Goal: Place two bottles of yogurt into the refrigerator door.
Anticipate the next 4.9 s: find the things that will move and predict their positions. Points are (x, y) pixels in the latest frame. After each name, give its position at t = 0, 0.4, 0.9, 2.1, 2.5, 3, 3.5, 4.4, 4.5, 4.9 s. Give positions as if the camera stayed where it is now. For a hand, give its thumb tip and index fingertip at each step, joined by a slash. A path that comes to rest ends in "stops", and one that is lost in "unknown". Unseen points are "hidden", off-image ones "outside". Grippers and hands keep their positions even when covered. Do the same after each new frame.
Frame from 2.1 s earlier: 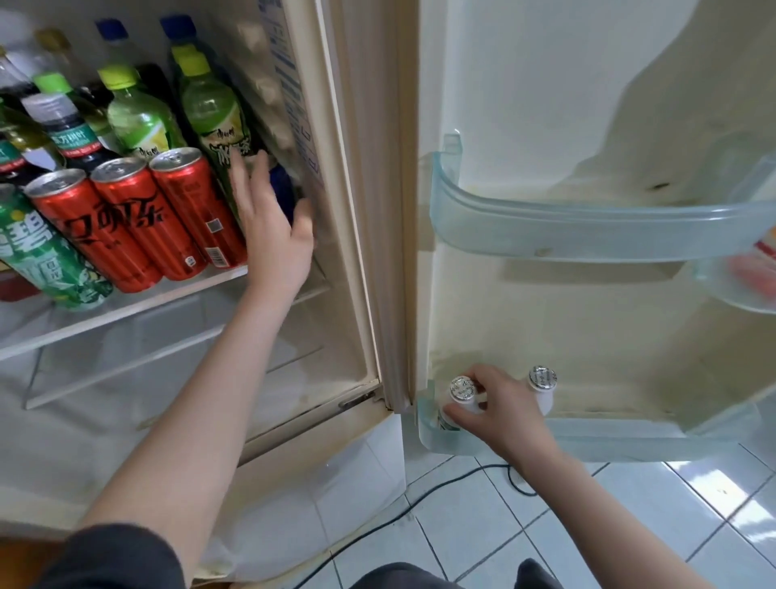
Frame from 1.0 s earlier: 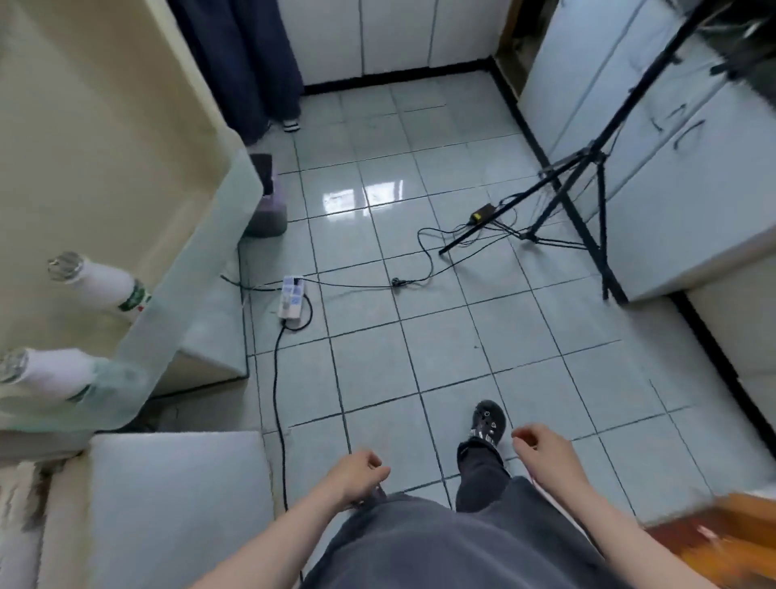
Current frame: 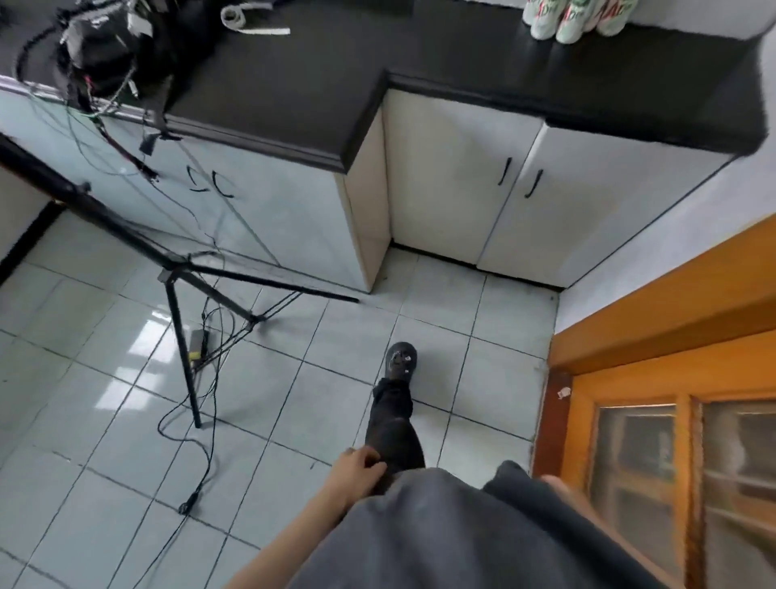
white yogurt bottle: (546, 18) (546, 18) (546, 18) (552, 11) (541, 27) (522, 115) (472, 206) outside outside outside
white yogurt bottle: (574, 21) (574, 21) (574, 21) (583, 14) (590, 22) (583, 65) (494, 161) outside outside outside
left hand: (381, 463)/(377, 466) (401, 270)/(391, 274) (523, 145)/(522, 153) outside outside (524, 45)/(526, 63) (449, 152)/(446, 163) outside outside unknown
right hand: (541, 489)/(542, 488) (575, 306)/(563, 321) (635, 128)/(629, 130) outside outside (601, 4)/(591, 10) (479, 110)/(469, 127) outside outside outside

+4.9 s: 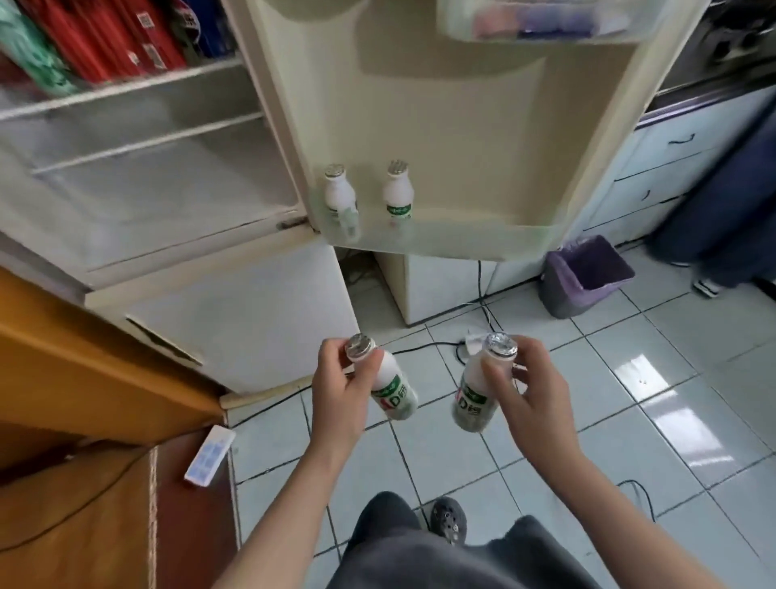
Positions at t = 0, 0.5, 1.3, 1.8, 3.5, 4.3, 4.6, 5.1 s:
white yogurt bottle: (383, 379) (341, 150) (368, 197) stops
white yogurt bottle: (483, 384) (441, 167) (433, 207) stops
left hand: (377, 351)/(366, 350) (341, 125)/(330, 110) (372, 185)/(369, 165) (439, 256)/(445, 256) outside unknown
right hand: (483, 362)/(491, 351) (445, 142)/(454, 133) (427, 195)/(439, 186) (489, 283)/(496, 272) outside unknown

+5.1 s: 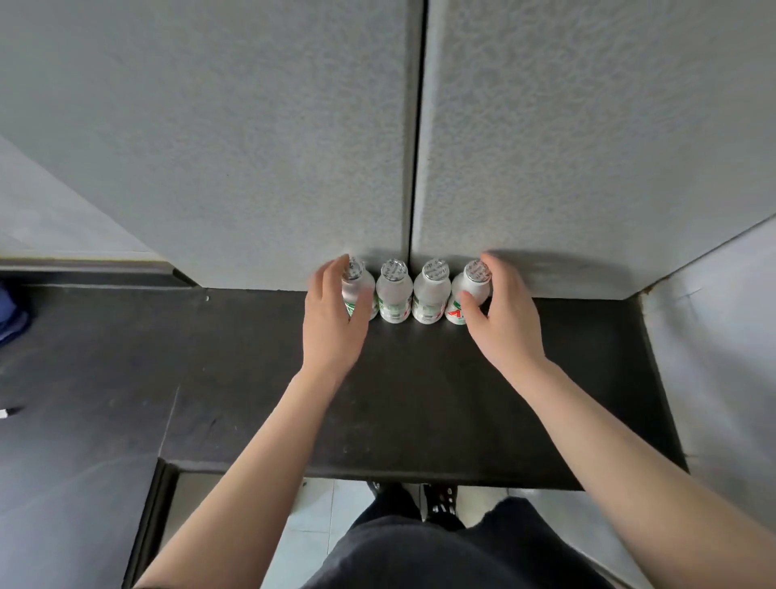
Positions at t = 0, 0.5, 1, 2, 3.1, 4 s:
white yogurt bottle: (356, 288) (358, 294) (346, 434) outside hidden hidden
white yogurt bottle: (468, 291) (472, 305) (425, 386) outside hidden hidden
left hand: (364, 288)/(345, 258) (350, 290)/(342, 266) (325, 424)/(311, 400) outside unknown
right hand: (465, 292)/(484, 256) (462, 306)/(477, 288) (425, 378)/(431, 353) outside unknown

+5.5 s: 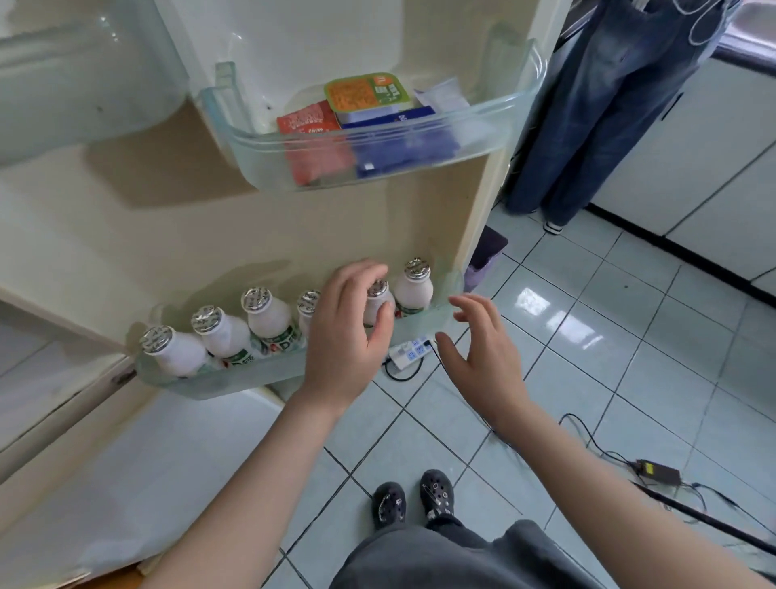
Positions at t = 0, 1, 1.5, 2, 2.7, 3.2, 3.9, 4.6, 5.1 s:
left hand: (379, 297)/(378, 268) outside outside outside unknown
right hand: (438, 334)/(448, 298) outside outside outside unknown

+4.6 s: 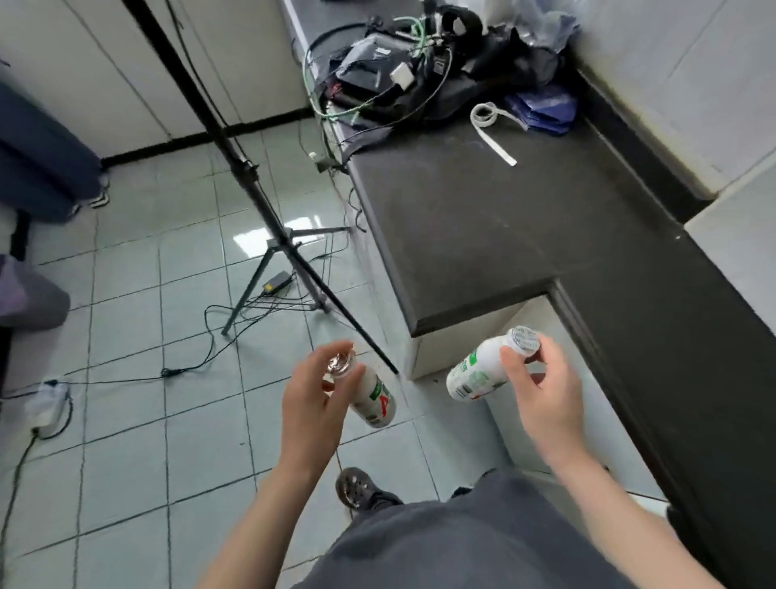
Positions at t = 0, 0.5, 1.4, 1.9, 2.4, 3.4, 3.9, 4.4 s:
white yogurt bottle: (363, 389) (117, 491) outside outside outside outside outside outside
white yogurt bottle: (489, 366) (190, 396) outside outside outside outside outside outside
left hand: (359, 366)/(357, 352) (63, 489)/(45, 477) outside outside unknown
right hand: (507, 351)/(505, 340) (153, 383)/(180, 372) outside outside outside outside outside outside

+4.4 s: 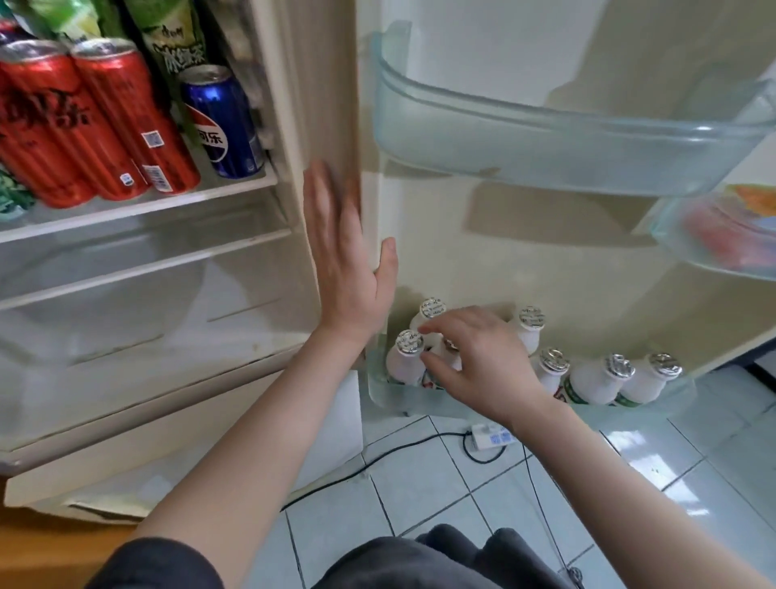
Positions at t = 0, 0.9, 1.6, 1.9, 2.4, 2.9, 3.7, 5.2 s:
white yogurt bottle: (428, 318) (428, 318) (428, 318) (427, 319) (412, 317) stops
right hand: (427, 351)/(424, 333) (408, 363)/(396, 334) (442, 313)/(441, 290) (426, 315)/(420, 291) (397, 310)/(426, 316) (396, 299)/(440, 323) (443, 343)/(449, 318) (490, 343)/(486, 315)

